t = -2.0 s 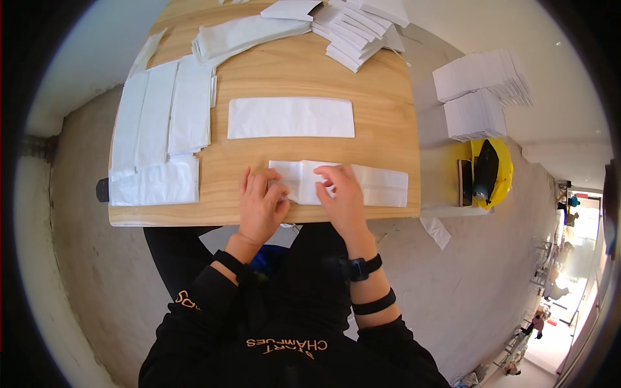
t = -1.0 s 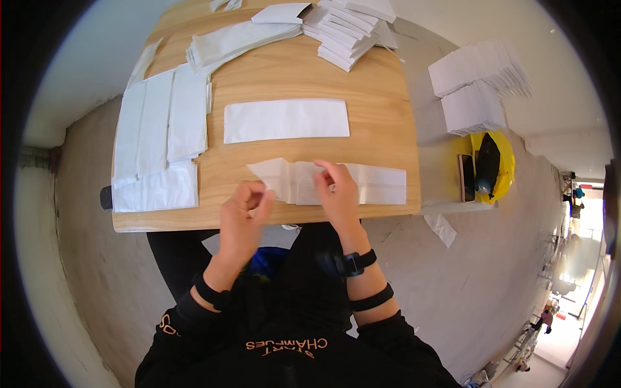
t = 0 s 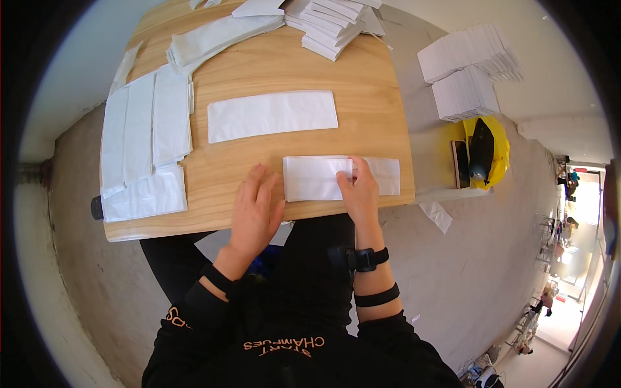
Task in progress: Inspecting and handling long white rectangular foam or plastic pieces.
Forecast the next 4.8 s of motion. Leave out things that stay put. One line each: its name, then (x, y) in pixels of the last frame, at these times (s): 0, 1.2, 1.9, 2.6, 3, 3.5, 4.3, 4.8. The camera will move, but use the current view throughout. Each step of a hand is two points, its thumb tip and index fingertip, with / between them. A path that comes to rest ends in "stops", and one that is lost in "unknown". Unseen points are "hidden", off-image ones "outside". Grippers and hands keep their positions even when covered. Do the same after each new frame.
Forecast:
long white plastic bag: (273, 114) (273, 114) (273, 115) (275, 114) (274, 113) (274, 119) (266, 142) (266, 171)
left hand: (280, 204)/(280, 179) (305, 218)/(293, 170) (251, 134)/(250, 130) (246, 125)/(242, 124) (245, 131)/(241, 131) (248, 129)/(244, 129) (219, 147)/(216, 145) (292, 191)/(288, 165)
right hand: (340, 173)/(351, 159) (350, 187)/(351, 170) (331, 127)/(331, 122) (321, 126)/(325, 115) (327, 125)/(329, 121) (303, 131)/(314, 117) (323, 124)/(331, 113) (324, 181)/(334, 168)

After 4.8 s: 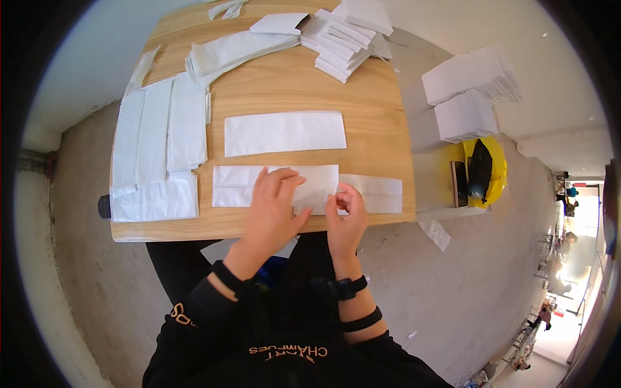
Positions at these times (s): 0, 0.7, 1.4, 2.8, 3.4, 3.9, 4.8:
folded white plastic bag bundle: (374, 194) (374, 194) (374, 194) (374, 194) (374, 194) (374, 193) (332, 188)
long white plastic bag: (277, 185) (283, 197) (289, 192) (252, 194) stops
left hand: (301, 205)/(299, 180) (223, 193)/(224, 186) (235, 179)/(234, 172) (304, 228)/(303, 186) (313, 235)/(305, 186) (308, 236)/(303, 185) (315, 192)/(310, 181)
right hand: (330, 197)/(340, 185) (348, 205)/(353, 202) (349, 209)/(355, 209) (321, 204)/(329, 185) (379, 203)/(402, 193) (383, 197)/(386, 196) (322, 209)/(329, 194)

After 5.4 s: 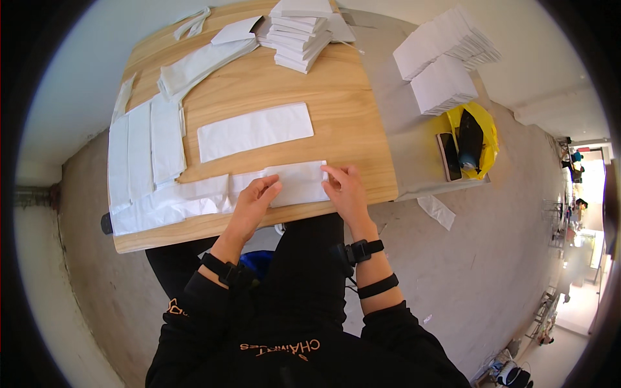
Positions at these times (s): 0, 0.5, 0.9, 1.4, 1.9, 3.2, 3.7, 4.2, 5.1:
long white plastic bag: (225, 195) (225, 195) (225, 195) (225, 195) (222, 192) (317, 175) (325, 179) (321, 182) (318, 181)
left hand: (278, 185)/(278, 179) (313, 213)/(306, 173) (313, 215)/(292, 169) (319, 213)/(295, 170) (177, 209)/(162, 203) (252, 209)/(225, 181) (261, 206)/(262, 199) stops
right hand: (325, 184)/(325, 169) (325, 185)/(325, 168) (327, 185)/(327, 169) (307, 188)/(309, 174) (311, 184)/(312, 172) (353, 160)/(353, 153) (365, 164)/(365, 159) (381, 181)/(393, 173) (376, 172)/(390, 160)

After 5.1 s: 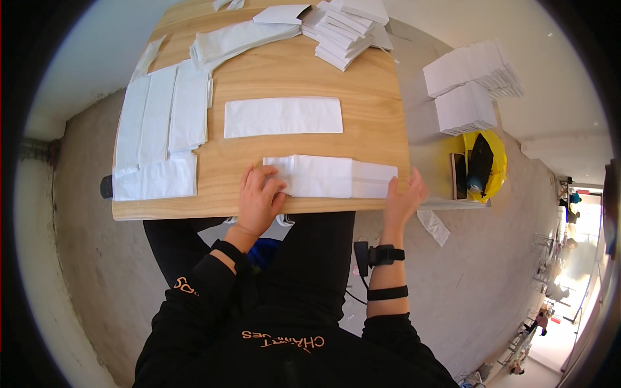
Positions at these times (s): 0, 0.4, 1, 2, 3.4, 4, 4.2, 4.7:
folded white plastic bag bundle: hidden (283, 173) (273, 175) (321, 178) stops
long white plastic bag: (338, 178) (382, 178) stops
left hand: (280, 192)/(281, 185) (282, 192)/(282, 185) (241, 185)/(238, 187) (294, 206)/(288, 186) (298, 199)/(299, 162) (300, 206)/(288, 160) (305, 210)/(297, 166) unknown
right hand: (394, 179)/(409, 170) (313, 183)/(310, 167) (300, 188)/(302, 161) (336, 175)/(348, 160) (335, 175)/(346, 163) (337, 175)/(352, 160) (338, 175)/(352, 160) (358, 182)/(370, 166)

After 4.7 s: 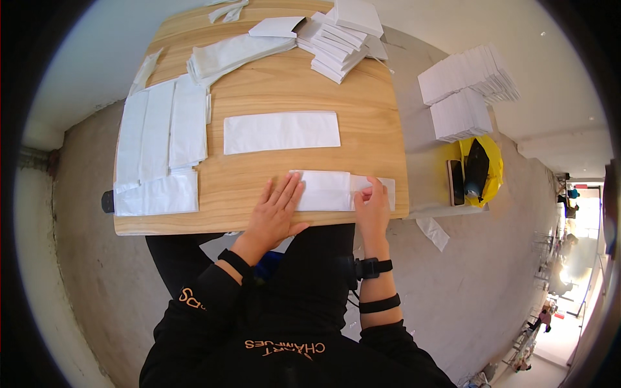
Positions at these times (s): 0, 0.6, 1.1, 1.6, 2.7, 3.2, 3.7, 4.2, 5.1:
long white plastic bag: (282, 131) (282, 131) (280, 132) (278, 132) (258, 186) (253, 189) (251, 193) (276, 200) (293, 188)
right hand: (354, 194)/(366, 177) (345, 195)/(346, 177) (332, 144)/(331, 138) (301, 149)/(307, 128) (315, 176)/(311, 167) (302, 191)/(311, 175) (311, 194)/(315, 189) (329, 193)/(328, 190) (347, 190)/(355, 183)

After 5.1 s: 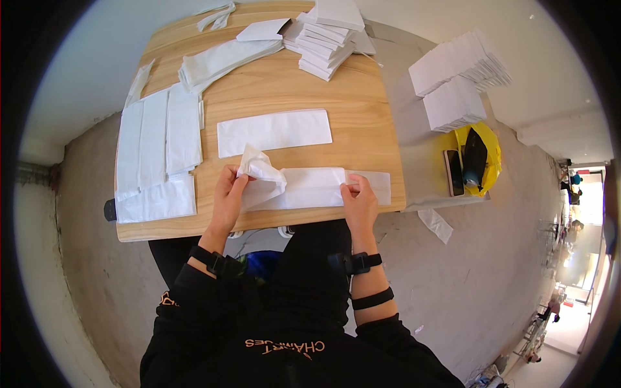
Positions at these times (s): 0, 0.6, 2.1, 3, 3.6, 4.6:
long white plastic bag: (377, 187) (377, 187) (377, 187) (361, 181) (314, 184) (313, 187)
long white plastic bag: (286, 186) (285, 187) (244, 191) stops
left hand: (244, 175)/(248, 173) (245, 176)/(248, 174) (304, 227)/(293, 177) (301, 220)/(294, 176) (298, 193)/(293, 179) (294, 201)/(285, 181)
right hand: (342, 186)/(350, 178) (328, 189)/(331, 177) (339, 191)/(347, 175) (366, 183)/(371, 181) (310, 199)/(314, 184) (341, 192)/(341, 178)

